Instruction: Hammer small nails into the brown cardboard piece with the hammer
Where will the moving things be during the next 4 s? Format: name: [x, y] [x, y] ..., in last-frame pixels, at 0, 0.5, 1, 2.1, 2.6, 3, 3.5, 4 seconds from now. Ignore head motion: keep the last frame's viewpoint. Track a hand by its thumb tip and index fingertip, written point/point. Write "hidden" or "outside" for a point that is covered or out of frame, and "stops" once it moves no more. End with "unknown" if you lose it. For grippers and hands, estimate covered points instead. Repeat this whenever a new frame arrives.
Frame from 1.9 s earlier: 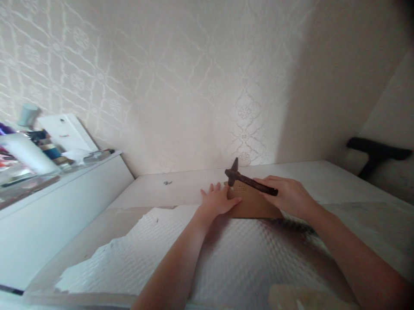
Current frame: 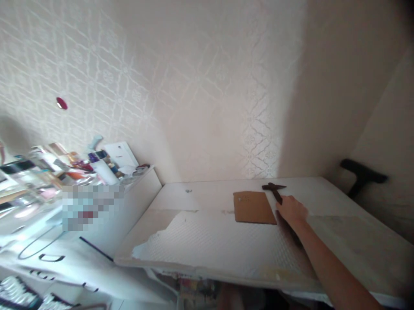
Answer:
right hand: [278, 202]/[280, 201] [291, 215]/[294, 209] [293, 217]/[294, 212] stops

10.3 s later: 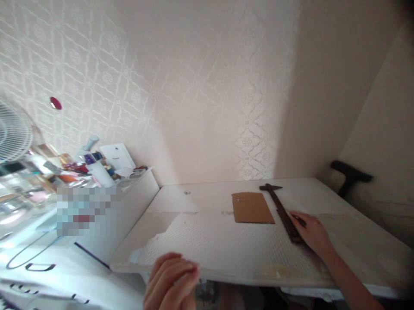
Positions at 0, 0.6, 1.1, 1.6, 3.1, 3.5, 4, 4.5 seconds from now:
small metal nail: hidden hidden hidden hidden hidden [182, 189] [222, 185] [229, 192]
left hand: [194, 266]/[204, 259] [212, 211]/[209, 201] [215, 202]/[210, 195] [185, 194]/[184, 189] [185, 193]/[186, 195] [182, 190]/[183, 191] [225, 189]/[225, 193] [231, 193]/[231, 195]
right hand: [292, 218]/[290, 214] [260, 211]/[263, 198] [238, 200]/[242, 194] [239, 203]/[242, 197] [242, 204]/[243, 197] [242, 204]/[243, 197] [241, 201]/[241, 197] [238, 200]/[238, 196]

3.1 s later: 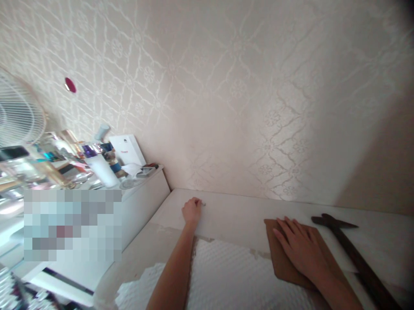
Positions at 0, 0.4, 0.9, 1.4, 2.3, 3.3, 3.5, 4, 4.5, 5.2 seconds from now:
dark long-handled hammer: [357, 258] [357, 258] [357, 258] [357, 258] [357, 258] [358, 257] [359, 255] [356, 258] [347, 245] [326, 239]
brown cardboard piece: [302, 251] [302, 251] [302, 251] [302, 251] [302, 251] [302, 251] [302, 251] [302, 251] [293, 252] [287, 235]
small metal nail: hidden [196, 202] [272, 224] [286, 241] [291, 262] [299, 269] stops
left hand: [199, 202]/[200, 203] [196, 198]/[197, 199] [256, 210]/[256, 216] [265, 218]/[264, 220] [276, 227]/[272, 227] [276, 229]/[272, 230] [274, 225]/[271, 230] [271, 226]/[272, 227] [283, 264]/[270, 222] [282, 242]/[267, 216]
right hand: [279, 235]/[279, 222] [279, 235]/[279, 222] [279, 230]/[276, 221] [274, 229]/[271, 220] [290, 221]/[290, 221] [337, 236]/[336, 223] [342, 236]/[340, 224] [326, 232]/[324, 206] [322, 227]/[312, 200] [306, 228]/[288, 212]

